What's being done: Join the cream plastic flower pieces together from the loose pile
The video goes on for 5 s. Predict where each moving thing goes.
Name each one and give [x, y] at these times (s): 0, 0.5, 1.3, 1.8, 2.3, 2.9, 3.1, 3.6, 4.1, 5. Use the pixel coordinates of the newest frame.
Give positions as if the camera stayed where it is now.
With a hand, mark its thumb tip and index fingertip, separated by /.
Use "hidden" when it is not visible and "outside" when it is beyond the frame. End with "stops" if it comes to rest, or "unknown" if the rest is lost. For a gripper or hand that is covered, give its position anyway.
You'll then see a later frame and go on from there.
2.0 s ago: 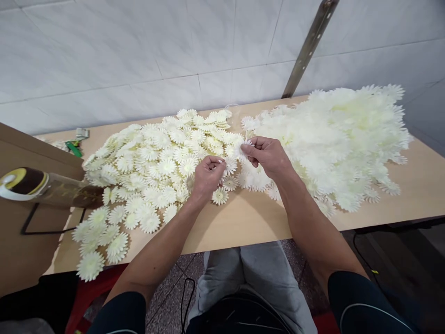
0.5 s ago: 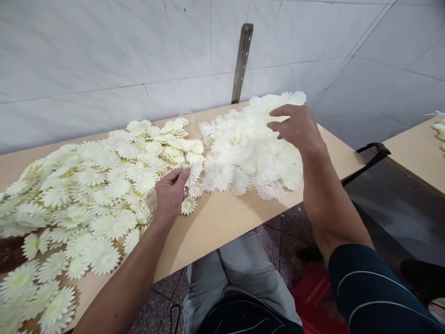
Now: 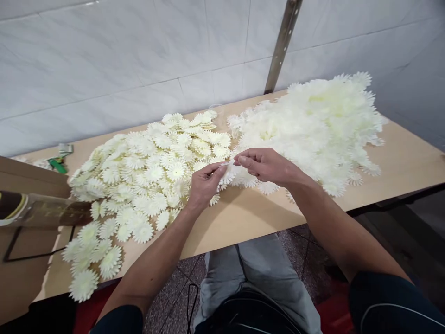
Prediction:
stack of cream plastic flower pieces: [230, 169] [229, 167] [224, 168] [222, 169] [223, 168] [220, 165] [220, 164] [223, 167] [220, 164] [226, 165]
left hand: [228, 165]/[225, 164] [231, 167]/[228, 165] [227, 167]/[221, 167] [226, 166]/[216, 171] [227, 166]/[217, 171] [220, 162]/[215, 174] [221, 162]/[218, 174] [217, 157]/[222, 166] [221, 163]/[218, 163] [223, 167]/[222, 173]
right hand: [232, 159]/[235, 166] [228, 167]/[229, 164] [300, 136]/[303, 137] [328, 112]/[325, 108] [334, 96]/[341, 97] [245, 146]/[246, 145] [213, 165]/[222, 166] [222, 154]/[242, 168] [220, 153]/[239, 170] [225, 155]/[239, 171]

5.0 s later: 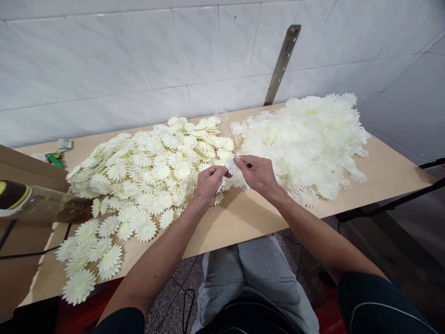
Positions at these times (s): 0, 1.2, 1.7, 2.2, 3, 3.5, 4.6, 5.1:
stack of cream plastic flower pieces: [232, 166] [232, 181] [230, 183] [222, 178] [222, 170] [228, 168] [227, 167] [225, 171]
left hand: [229, 167]/[227, 174] [237, 172]/[235, 179] [235, 170]/[235, 177] [222, 164]/[223, 167] [219, 159]/[219, 162] [229, 164]/[226, 175] [229, 165]/[223, 172] [224, 163]/[218, 168]
right hand: [232, 156]/[244, 172] [269, 154]/[264, 159] [297, 134]/[289, 139] [278, 141]/[276, 148] [223, 167]/[230, 172] [225, 164]/[231, 171] [230, 158]/[238, 176] [320, 127]/[323, 127]

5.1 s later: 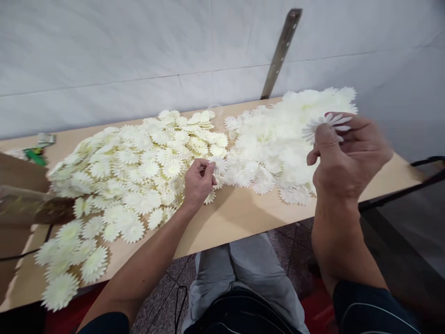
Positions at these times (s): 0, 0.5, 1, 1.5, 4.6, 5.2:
layered cream plastic flower: hidden hidden hidden hidden [254, 162] [222, 157]
left hand: [217, 161]/[210, 166] [224, 165]/[220, 169] [222, 161]/[220, 167] [198, 149]/[199, 156] unknown
right hand: [319, 124]/[323, 124] [283, 139]/[281, 138] [257, 155]/[258, 161] [300, 107]/[311, 96] [247, 131]/[248, 145] [217, 150]/[221, 142]

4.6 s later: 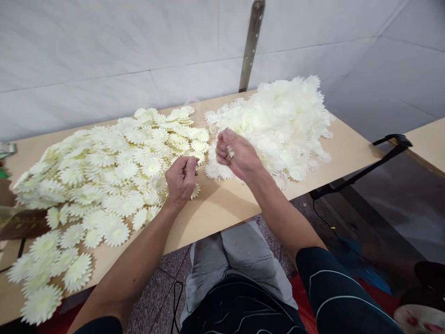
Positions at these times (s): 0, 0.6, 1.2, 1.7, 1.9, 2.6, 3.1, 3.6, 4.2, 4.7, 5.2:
layered cream plastic flower: [229, 152] [201, 151] [202, 151] [190, 154] [192, 148] [197, 148] [195, 144] [199, 148] [198, 148] [199, 151] [199, 147]
right hand: [218, 123]/[223, 137] [195, 145]/[198, 136] [188, 132]/[201, 146] [184, 143]/[183, 145] [184, 145]/[190, 144] [190, 138]/[196, 150] [188, 145]/[189, 139] [191, 126]/[201, 149] [191, 143]/[193, 139] [190, 137]/[197, 148] [190, 135]/[199, 148]

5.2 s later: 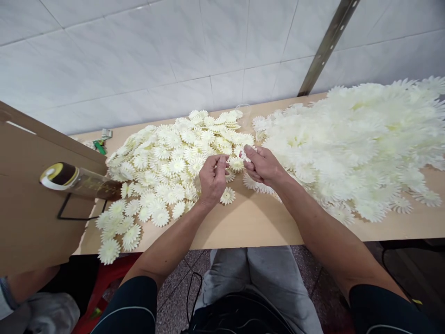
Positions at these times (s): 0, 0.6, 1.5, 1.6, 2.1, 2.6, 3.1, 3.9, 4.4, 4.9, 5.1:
layered cream plastic flower: [245, 155] [242, 157] [232, 159] [234, 159] [236, 162] [261, 147] [241, 160] [235, 161] stops
left hand: [225, 155]/[228, 158] [226, 155]/[229, 158] [229, 154]/[225, 162] [232, 156]/[226, 164] [236, 161]/[230, 166] [235, 155]/[236, 162] [238, 158]/[234, 163] [234, 158]/[229, 162] [229, 152]/[229, 161] [225, 150]/[230, 160] [230, 152]/[231, 161]
right hand: [240, 143]/[243, 155] [231, 157]/[239, 159] [228, 168]/[228, 149] [230, 163]/[228, 153] [226, 166]/[225, 152] [257, 137]/[256, 141] [234, 167]/[237, 142] [227, 165]/[241, 162] [230, 159]/[247, 168] [234, 155]/[251, 169] [233, 154]/[248, 169]

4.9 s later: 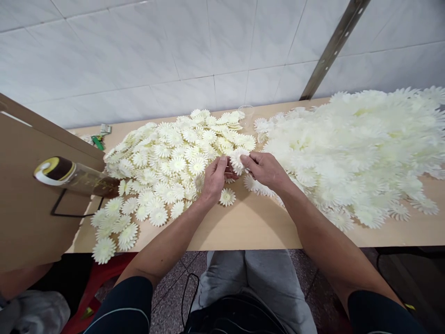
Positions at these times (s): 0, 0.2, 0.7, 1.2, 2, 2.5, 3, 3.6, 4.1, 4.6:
left hand: [228, 151]/[232, 161] [233, 152]/[233, 162] [234, 155]/[228, 164] [229, 154]/[223, 159] [235, 158]/[231, 164] [235, 157]/[231, 163] [237, 158]/[232, 164] [239, 158]/[229, 165] [234, 154]/[227, 162] [238, 157]/[232, 164]
right hand: [237, 156]/[253, 171] [236, 155]/[250, 171] [232, 170]/[245, 176] [242, 159]/[250, 167] [229, 164]/[243, 168] [231, 160]/[248, 170] [228, 165]/[246, 172] [228, 165]/[246, 174] [238, 161]/[241, 162] [233, 167]/[245, 173]

